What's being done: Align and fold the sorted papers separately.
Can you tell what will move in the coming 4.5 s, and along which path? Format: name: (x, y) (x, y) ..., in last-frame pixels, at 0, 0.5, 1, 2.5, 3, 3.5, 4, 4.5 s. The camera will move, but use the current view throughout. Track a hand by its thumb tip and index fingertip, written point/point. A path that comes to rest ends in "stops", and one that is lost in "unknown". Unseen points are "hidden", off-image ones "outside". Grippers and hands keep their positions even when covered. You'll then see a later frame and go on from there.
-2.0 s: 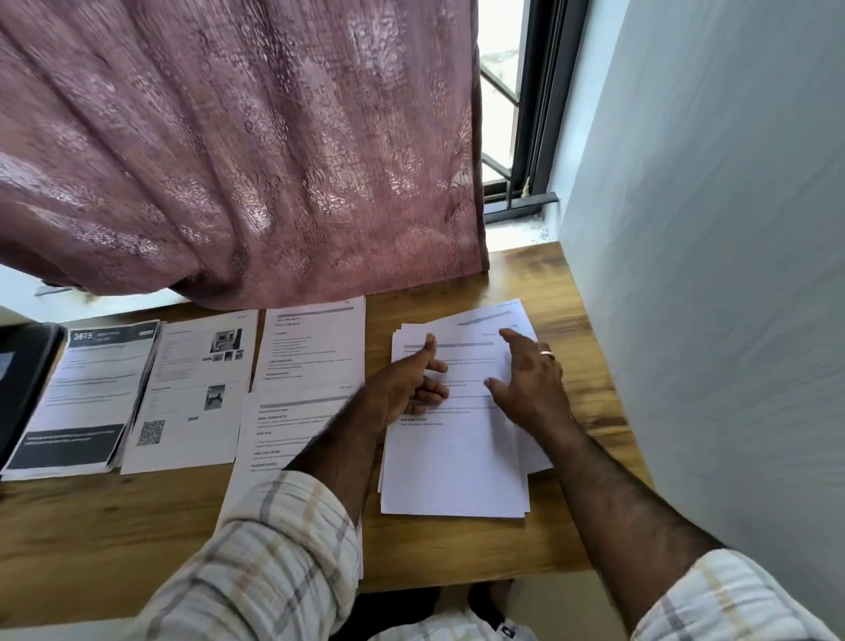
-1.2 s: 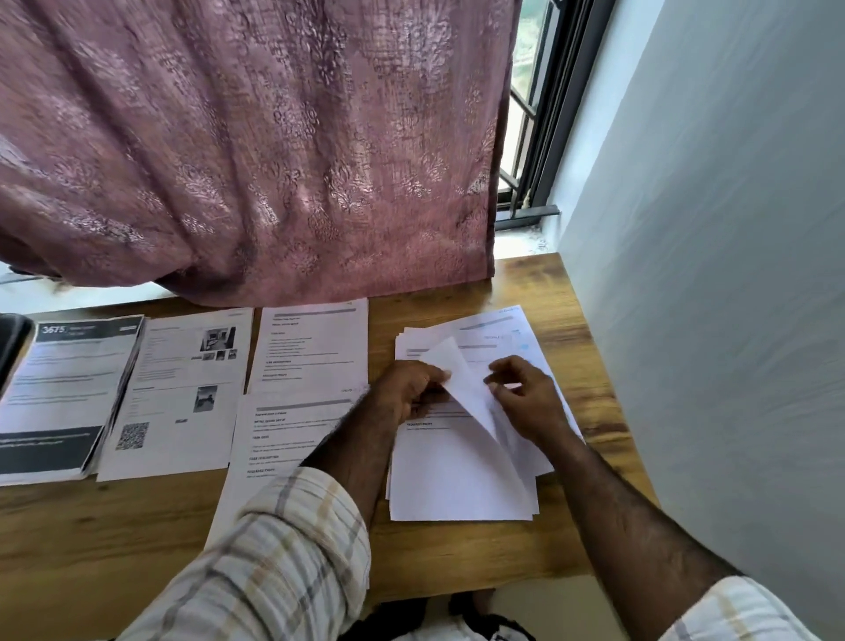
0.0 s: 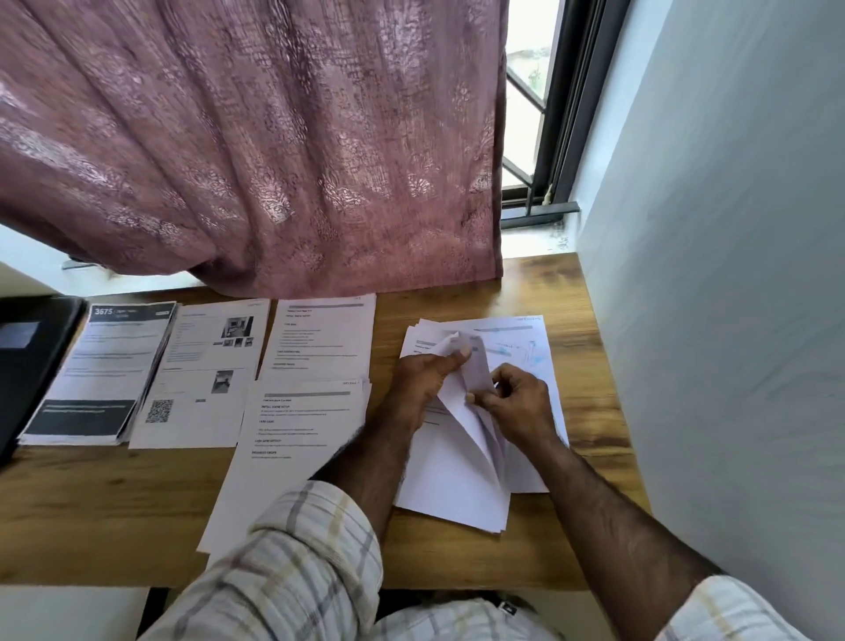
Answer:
printed sheet with grey header: hidden (493, 385) (491, 394) (484, 374) (429, 248) (395, 309) (408, 423) (429, 443)
left hand: (470, 349)/(448, 357) (462, 344)/(457, 368) (465, 352)/(443, 361) (432, 339)/(426, 352) (441, 295)/(404, 281) (346, 323)/(347, 315) (281, 421)/(275, 379) (303, 437)/(307, 377)
right hand: (469, 397)/(486, 396) (487, 381)/(500, 388) (483, 368)/(502, 385) (516, 347)/(515, 355) (480, 241)/(480, 230) (414, 293)/(428, 268) (439, 424)/(458, 403) (454, 443)/(481, 421)

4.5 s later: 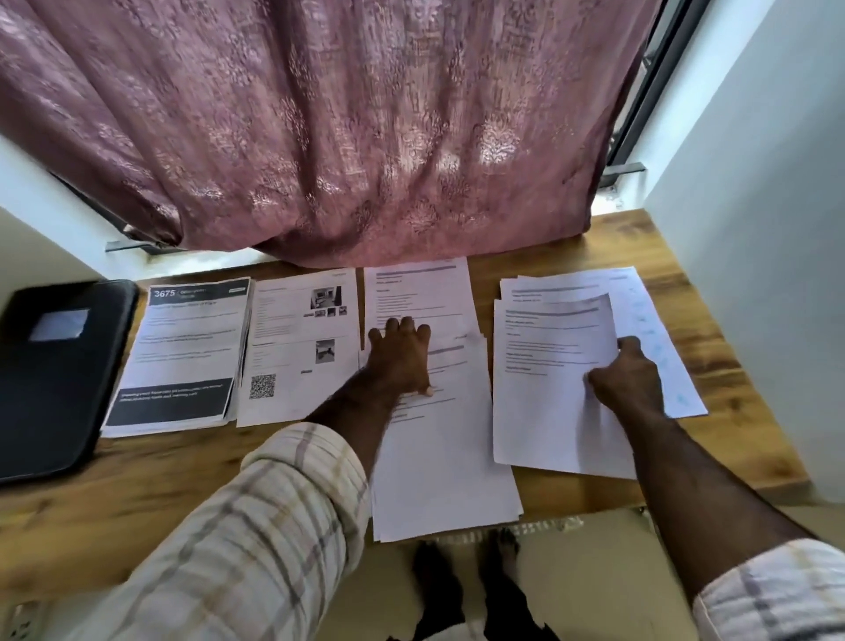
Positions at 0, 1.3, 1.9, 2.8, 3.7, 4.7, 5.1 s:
stack of printed text pages: (442, 436) (417, 429) (424, 427) (411, 428) (402, 441) (409, 439) (418, 440)
left hand: (432, 393)/(421, 335) (383, 410)/(359, 391) (393, 423)/(378, 399) (372, 418)/(363, 393) (354, 433)/(343, 409) (365, 430)/(355, 407) (374, 432)/(337, 405)
right hand: (591, 377)/(613, 354) (449, 376)/(450, 367) (461, 387)/(470, 384) (462, 389)/(480, 390) (457, 403)/(467, 404) (475, 389)/(481, 400) (477, 386)/(481, 395)

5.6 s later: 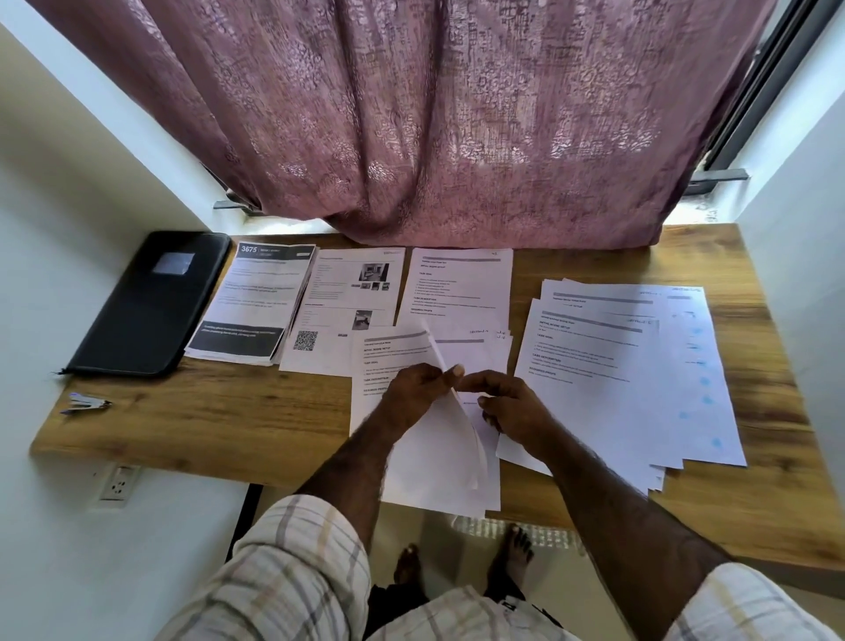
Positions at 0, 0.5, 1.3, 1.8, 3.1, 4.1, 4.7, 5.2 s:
stack of printed text pages: (429, 426) (425, 428) (422, 426) (418, 421) (412, 423) (402, 421) (408, 416) (405, 401)
printed sheet with grey header: (584, 390) (584, 390) (584, 390) (574, 400) (515, 342) hidden hidden hidden
left hand: (459, 367)/(455, 382) (439, 385)/(426, 367) (451, 368)/(443, 366) (432, 381)/(426, 370) (415, 378)/(409, 358) (389, 381)/(383, 381) (376, 377)/(353, 382) (384, 392)/(380, 369)
right hand: (487, 401)/(462, 386) (465, 397)/(493, 341) (471, 402)/(462, 373) (566, 411)/(623, 404) (575, 328)/(575, 314) (470, 392)/(484, 411) (434, 391)/(467, 401) (414, 399)/(434, 385)

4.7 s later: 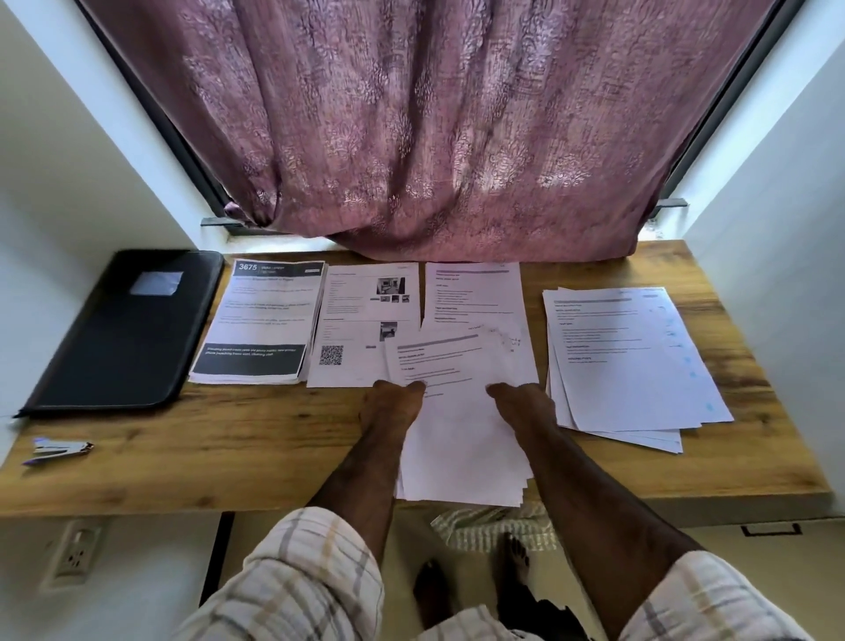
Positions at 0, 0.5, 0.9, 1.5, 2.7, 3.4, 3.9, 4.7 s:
stack of printed text pages: (459, 416) (464, 399) (477, 338) (482, 345) (458, 405) (464, 354) (442, 415) (434, 406)
left hand: (424, 381)/(392, 392) (440, 394)/(433, 372) (449, 348)/(440, 313) (458, 353)/(449, 321) (431, 412)/(424, 394) (435, 369)/(427, 349) (419, 419)/(406, 404) (573, 345)/(547, 325)
right hand: (488, 388)/(513, 396) (480, 394)/(488, 382) (501, 348)/(507, 315) (505, 355)/(513, 324) (488, 403)/(499, 393) (490, 370)/(492, 344) (474, 407)/(485, 401) (663, 362)/(666, 365)

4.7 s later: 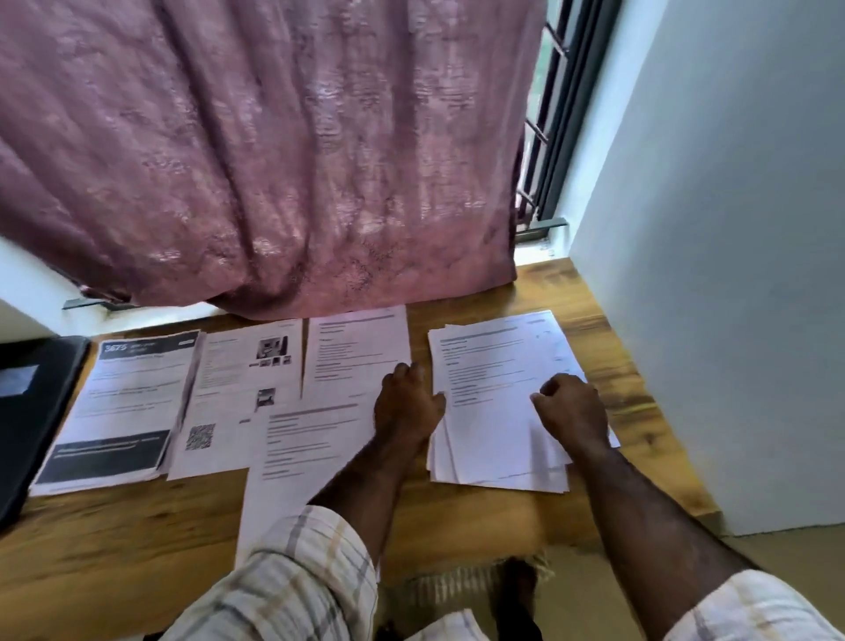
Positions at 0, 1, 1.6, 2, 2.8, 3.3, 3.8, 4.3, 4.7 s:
printed sheet with grey header: (494, 399) (516, 395) (515, 400) (514, 396) (512, 404) (488, 394) (468, 396) (473, 407) (497, 408)
printed text sheet: hidden hidden hidden hidden hidden (536, 289) (547, 264) (521, 392) (528, 384)
left hand: (446, 391)/(423, 372) (500, 339)/(494, 356) (493, 356)/(472, 349) (485, 350)/(480, 346) (474, 331)/(482, 354) (453, 340)/(443, 329) (435, 336)/(424, 322) (449, 343)/(438, 333) (465, 352)/(467, 355)
right hand: (538, 397)/(543, 399) (557, 327)/(543, 325) (524, 378)/(534, 328) (548, 336)/(547, 324) (534, 377)/(534, 339) (544, 283)/(541, 289) (529, 210)/(529, 208) (528, 355)/(527, 352) (529, 345)/(521, 362)

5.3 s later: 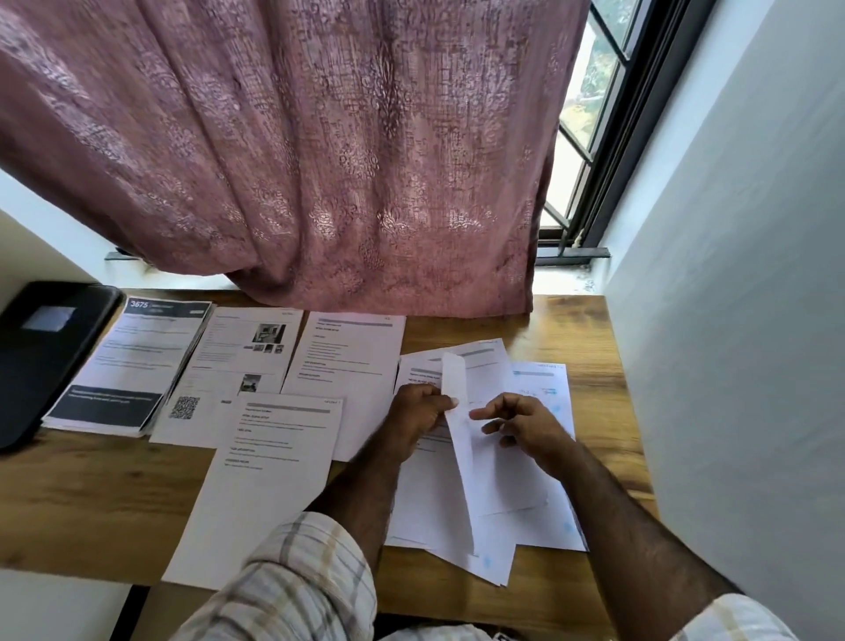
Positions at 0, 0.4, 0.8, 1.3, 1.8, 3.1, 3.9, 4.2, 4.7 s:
printed sheet with grey header: (452, 452) (444, 448) (434, 444) (432, 437) (455, 447) (455, 442) (442, 428) (426, 421) (405, 430)
printed text sheet: hidden hidden hidden hidden hidden (555, 394) (529, 365) (492, 308) (478, 415)
sheet with blue stamps: (486, 552) (486, 552) (486, 552) (486, 552) (486, 552) (490, 484) (489, 471) stops
left hand: (456, 401)/(453, 402) (451, 389)/(434, 388) (434, 383)/(439, 380) (441, 380)/(435, 367) (465, 392)/(462, 395) (463, 403)/(458, 399) (450, 389)/(445, 379) (431, 388)/(424, 357) (407, 389)/(400, 355)
right hand: (510, 431)/(486, 421) (491, 409)/(506, 367) (489, 374)/(510, 359) (505, 403)/(532, 386) (495, 436)/(477, 428) (504, 449)/(528, 403) (556, 351)/(555, 358) (519, 279)/(524, 262) (531, 316)/(514, 296)

